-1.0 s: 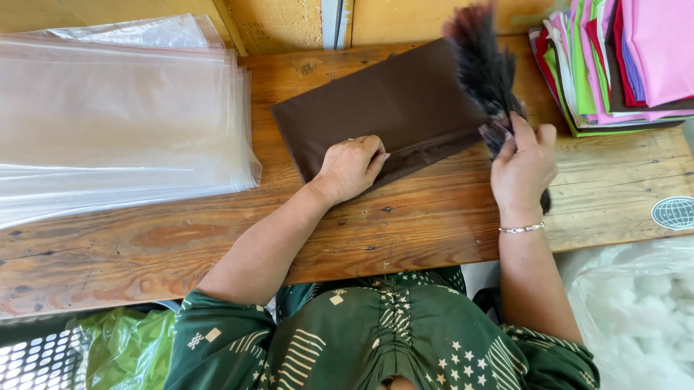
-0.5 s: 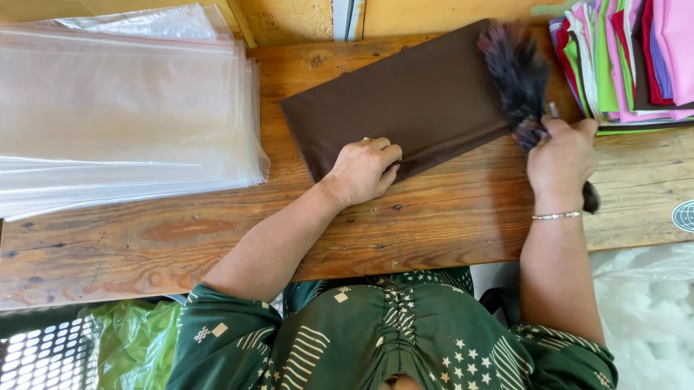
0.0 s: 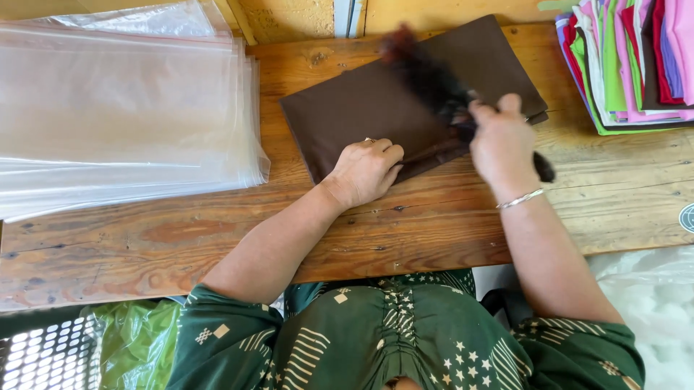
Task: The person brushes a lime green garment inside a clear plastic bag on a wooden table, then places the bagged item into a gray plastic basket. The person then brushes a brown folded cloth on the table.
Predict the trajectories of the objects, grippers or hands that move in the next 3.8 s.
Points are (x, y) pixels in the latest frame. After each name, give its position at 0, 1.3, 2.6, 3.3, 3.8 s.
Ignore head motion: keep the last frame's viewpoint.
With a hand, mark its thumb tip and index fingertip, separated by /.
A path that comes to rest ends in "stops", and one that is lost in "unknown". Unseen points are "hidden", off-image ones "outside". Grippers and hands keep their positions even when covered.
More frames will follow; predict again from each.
black feather duster: (464, 112) (422, 135) (426, 131) (561, 106) (561, 106)
brown folded cloth: (412, 104) (412, 97) (410, 98) (400, 115) (396, 119)
left hand: (395, 169)/(393, 165) (392, 161)/(390, 151) (394, 154)/(389, 154) (384, 147)/(383, 146) (386, 155)/(381, 127)
right hand: (483, 128)/(474, 108) (451, 149)/(433, 137) (453, 143)/(433, 129) (505, 115)/(507, 95) (438, 137)/(456, 103)

